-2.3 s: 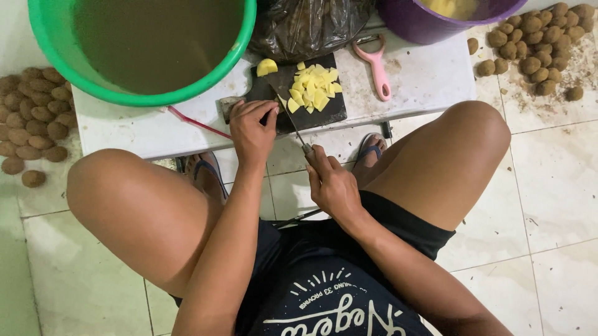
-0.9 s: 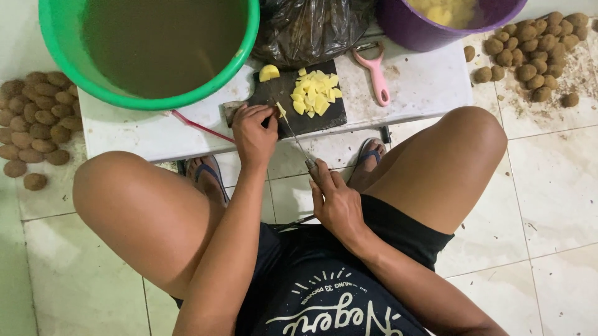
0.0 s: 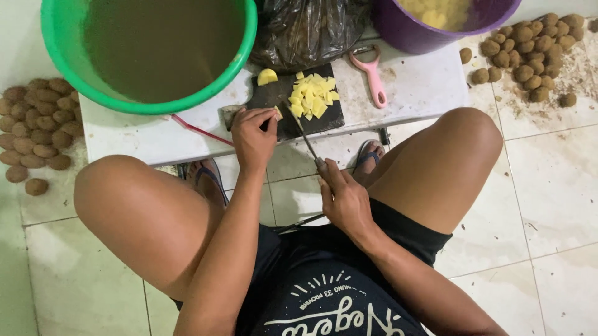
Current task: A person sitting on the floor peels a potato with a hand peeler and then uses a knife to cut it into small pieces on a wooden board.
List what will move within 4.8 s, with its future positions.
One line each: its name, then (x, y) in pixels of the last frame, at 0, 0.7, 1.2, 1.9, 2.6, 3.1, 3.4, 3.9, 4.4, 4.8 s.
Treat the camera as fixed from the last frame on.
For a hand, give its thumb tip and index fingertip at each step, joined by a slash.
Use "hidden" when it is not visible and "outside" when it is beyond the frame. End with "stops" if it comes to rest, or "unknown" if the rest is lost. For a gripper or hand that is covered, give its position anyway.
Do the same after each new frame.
kitchen knife: (308, 145) (302, 148) (301, 148) (299, 142) (331, 128) (350, 133) (328, 132) (302, 146) (300, 149) (296, 144)
left hand: (275, 114)/(276, 109) (274, 117)/(273, 111) (275, 118)/(273, 112) (274, 114)/(275, 111) (302, 116)/(296, 107) (319, 118)/(307, 100) (279, 122)/(272, 108) (276, 118)/(275, 110) stops
right hand: (323, 180)/(325, 157) (317, 182)/(319, 158) (315, 181)/(317, 157) (313, 176)/(315, 152) (344, 160)/(348, 140) (374, 168)/(372, 147) (340, 177)/(349, 152) (316, 181)/(320, 158) (312, 183)/(316, 158) (310, 182)/(313, 157)

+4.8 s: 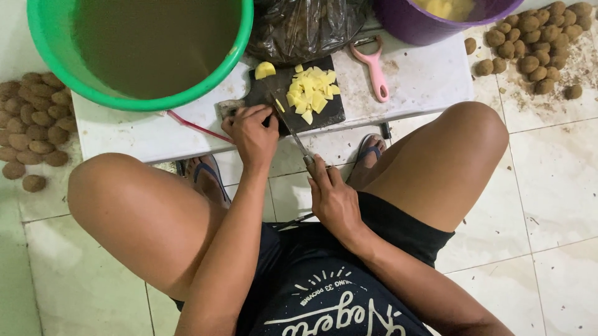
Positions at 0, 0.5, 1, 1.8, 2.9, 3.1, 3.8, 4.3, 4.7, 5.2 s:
right hand: (311, 178)/(314, 153) (309, 168)/(312, 144) (320, 179)/(326, 155) (313, 180)/(316, 156) (318, 183)/(326, 158) (315, 184)/(321, 160) (313, 182)/(316, 158) (309, 176)/(311, 153) (310, 175)/(316, 152) (316, 183)/(320, 158)

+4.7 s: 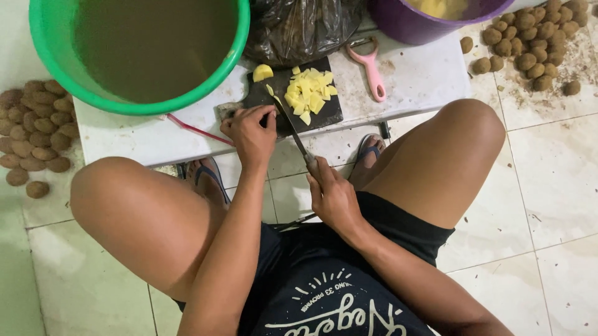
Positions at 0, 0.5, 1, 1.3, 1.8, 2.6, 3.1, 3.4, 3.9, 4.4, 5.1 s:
kitchen knife: (297, 139) (303, 147) (301, 149) (299, 145) (300, 145) (302, 147) (301, 153) (300, 153) (301, 154) (304, 144) (339, 136)
left hand: (273, 110)/(274, 109) (272, 111)/(273, 107) (272, 111)/(272, 109) (271, 111)/(273, 108) (271, 110)/(274, 107) (272, 110)/(272, 110) (271, 114)/(271, 110) (272, 113)/(273, 112) (257, 114)/(262, 103) (264, 113)/(270, 101) (307, 110)/(301, 96)
right hand: (311, 175)/(316, 152) (316, 183)/(320, 159) (314, 183)/(317, 159) (312, 178)/(315, 155) (312, 181)/(318, 156) (318, 186)/(322, 162) (312, 183)/(316, 159) (313, 189)/(317, 166) (312, 184)/(315, 161) (314, 176)/(318, 151) (368, 172)/(364, 153)

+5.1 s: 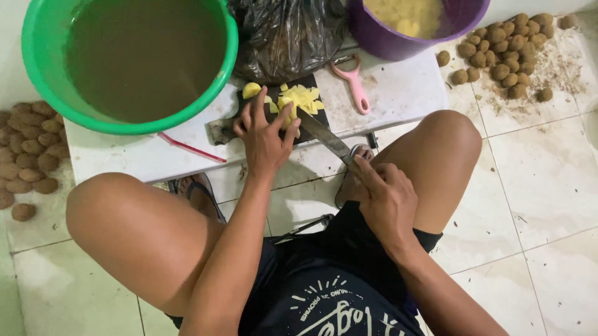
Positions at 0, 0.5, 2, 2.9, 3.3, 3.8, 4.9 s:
kitchen knife: (331, 142) (331, 141) (295, 146) (288, 145) (287, 145) (286, 146) (294, 155)
peeled potato chunk: (251, 90) (264, 89) (262, 123) (268, 120) (268, 120) (268, 119) (267, 115)
left hand: (299, 118)/(293, 106) (266, 98)/(258, 78) (265, 128)/(262, 115) (266, 123)/(267, 117) (266, 124)/(267, 118) (265, 121)/(266, 116) (266, 119)/(266, 113)
right hand: (359, 176)/(355, 157) (349, 183)/(354, 157) (313, 180)/(315, 161) (304, 184)/(308, 160) (303, 185)/(306, 161) (298, 186)/(302, 162) (308, 191)/(313, 169)

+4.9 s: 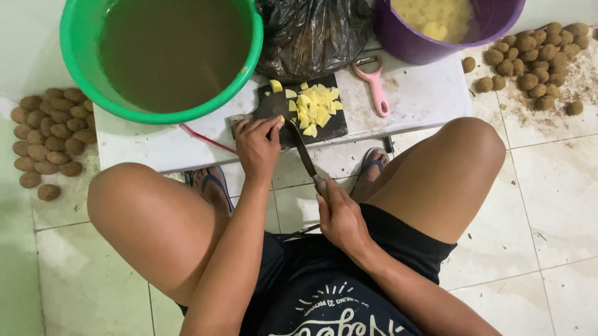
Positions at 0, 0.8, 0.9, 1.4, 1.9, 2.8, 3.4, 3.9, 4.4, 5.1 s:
kitchen knife: (306, 160) (301, 154) (301, 154) (297, 151) (298, 153) (336, 150) (335, 162) (313, 157) (308, 154) (305, 154)
left hand: (280, 123)/(280, 116) (279, 126)/(281, 119) (278, 125)/(280, 119) (277, 126)/(279, 118) (278, 125)/(281, 118) (311, 128)/(312, 121) (289, 133)/(284, 119) (277, 131)/(273, 121) (280, 128)/(282, 121) (281, 127)/(283, 123)
right hand: (319, 197)/(325, 175) (313, 192)/(320, 167) (312, 192)/(318, 169) (307, 192)/(314, 169) (308, 190)/(315, 168) (353, 187)/(354, 163) (347, 195)/(351, 171) (325, 188)/(329, 164) (323, 190)/(327, 167) (319, 193)/(323, 168)

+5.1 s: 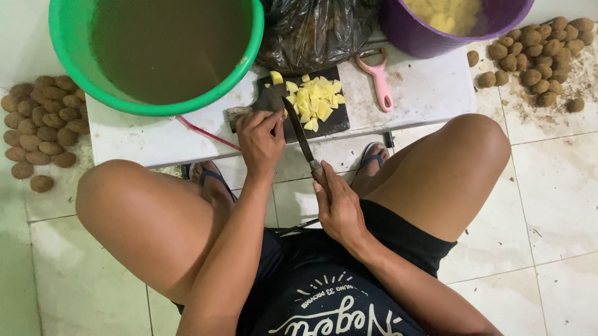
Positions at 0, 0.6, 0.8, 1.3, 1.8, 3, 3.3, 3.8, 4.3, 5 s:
kitchen knife: (305, 145) (304, 144) (302, 143) (297, 140) (301, 149) (303, 150) (301, 150) (297, 146) (314, 150) (339, 143)
left hand: (280, 117)/(282, 112) (279, 117)/(283, 112) (279, 117)/(282, 113) (279, 116)/(283, 111) (281, 117)/(284, 109) (278, 119)/(281, 111) (279, 118)/(281, 111) (280, 116)/(283, 109) (282, 117)/(283, 111) (306, 125)/(313, 109)
right hand: (319, 185)/(323, 160) (318, 186)/(322, 161) (316, 186)/(321, 160) (310, 182)/(314, 156) (315, 190)/(320, 165) (315, 194)/(320, 168) (313, 192)/(318, 167) (305, 185)/(311, 159) (330, 192)/(335, 168) (363, 181)/(360, 162)

